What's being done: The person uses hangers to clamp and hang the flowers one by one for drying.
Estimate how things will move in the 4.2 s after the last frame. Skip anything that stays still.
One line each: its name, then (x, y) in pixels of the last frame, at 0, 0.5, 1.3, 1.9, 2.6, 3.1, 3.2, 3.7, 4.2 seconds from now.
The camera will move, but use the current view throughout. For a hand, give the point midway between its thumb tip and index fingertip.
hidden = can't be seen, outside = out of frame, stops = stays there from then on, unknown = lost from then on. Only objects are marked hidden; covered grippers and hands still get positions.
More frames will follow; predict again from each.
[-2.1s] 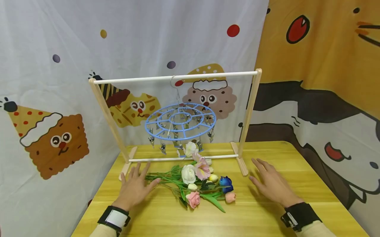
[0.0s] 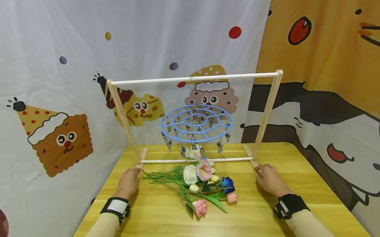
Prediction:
wooden rack with white bars: (195, 78) (204, 78) (209, 78) stops
blue round clip hanger: (197, 122) (206, 122) (210, 122) stops
pink rose: (197, 205) (197, 205) (197, 205) (197, 205) (219, 196) hidden hidden hidden hidden
left hand: (140, 174) (146, 175) (152, 174) (186, 196) (189, 192) (196, 188) (196, 187) (193, 181) (188, 182)
right hand: (259, 174) (267, 175) (271, 174) (254, 174) (219, 184) (205, 191) (205, 191) (208, 187) (208, 181)

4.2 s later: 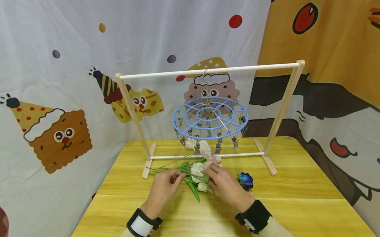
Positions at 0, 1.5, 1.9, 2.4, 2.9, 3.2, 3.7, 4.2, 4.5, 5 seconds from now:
pink rose: hidden (207, 182) (214, 180) (216, 180) (217, 179) (218, 179) (220, 178) stops
left hand: (187, 178) (182, 162) (186, 160) (194, 158) (196, 155) (196, 154) (197, 154) (199, 153) (201, 153) (202, 153)
right hand: (207, 177) (206, 169) (211, 155) (204, 149) (205, 150) stops

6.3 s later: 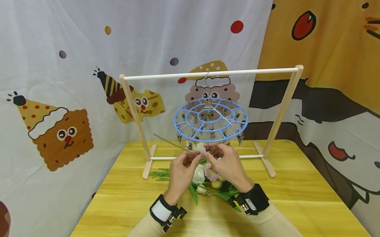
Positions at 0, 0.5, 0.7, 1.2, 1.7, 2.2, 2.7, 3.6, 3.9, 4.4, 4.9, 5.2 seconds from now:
pink rose: (221, 174) (208, 161) (209, 159) (214, 157) (226, 155) (243, 148) stops
blue rose: (245, 179) (245, 179) (245, 179) (245, 179) (245, 179) (245, 179) (245, 179) (246, 177) (235, 181) (214, 190) (213, 184) (216, 183)
left hand: (203, 156) (201, 162) (198, 166) (191, 173) (188, 178) (195, 190) (198, 199) (199, 177) (197, 173) (212, 178) stops
right hand: (205, 151) (208, 152) (211, 152) (218, 151) (229, 149) (232, 159) (215, 183) (215, 180) (213, 173) (202, 169) (221, 159) (228, 152)

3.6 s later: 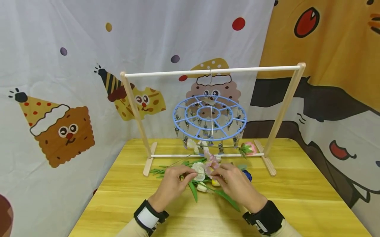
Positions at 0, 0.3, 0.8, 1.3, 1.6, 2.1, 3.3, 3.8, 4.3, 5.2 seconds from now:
blue rose: (246, 175) (235, 180) (214, 188) (214, 182) (216, 181) (216, 184) (216, 181) (219, 180) stops
left hand: (199, 175) (198, 171) (212, 176) (210, 177) (212, 176) (214, 175) (215, 172) (218, 169) (220, 170) (222, 170)
right hand: (215, 178) (214, 171) (202, 167) (222, 157) (228, 150) (225, 147) (222, 147) (222, 149) (221, 150) (220, 152)

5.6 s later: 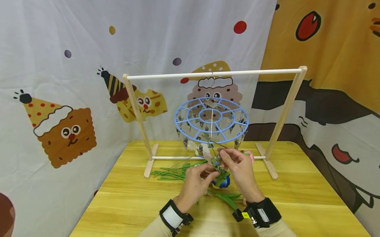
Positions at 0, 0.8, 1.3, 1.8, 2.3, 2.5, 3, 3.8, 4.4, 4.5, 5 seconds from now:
blue rose: (222, 180) (229, 174) (232, 168) (230, 162) (231, 156) stops
peach tulip with green leaves: (231, 197) (231, 197) (231, 197) (231, 197) (226, 189) (219, 182) (213, 174) (216, 171) (219, 171) (219, 171) (221, 168)
left hand: (221, 172) (202, 176) (200, 185) (200, 186) (201, 181) (202, 177) (196, 169) (207, 169) (206, 166) (206, 166) (208, 163)
right hand: (222, 151) (234, 148) (241, 145) (245, 147) (224, 174) (216, 183) (216, 179) (216, 175) (231, 150) (230, 149) (225, 149)

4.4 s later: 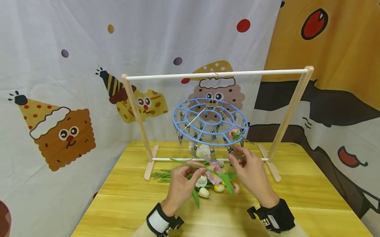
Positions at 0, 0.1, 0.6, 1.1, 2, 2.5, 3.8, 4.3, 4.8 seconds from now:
peach tulip with green leaves: (221, 176) (222, 175) (223, 172) (225, 170) (223, 168) (223, 169) (227, 169) (230, 166) (234, 161)
left hand: (208, 170) (207, 169) (210, 166) (212, 164) (211, 162) (212, 162) (212, 165) (205, 170) (194, 173)
right hand: (233, 153) (232, 152) (227, 152) (225, 154) (223, 154) (221, 155) (225, 155) (230, 153) (235, 150)

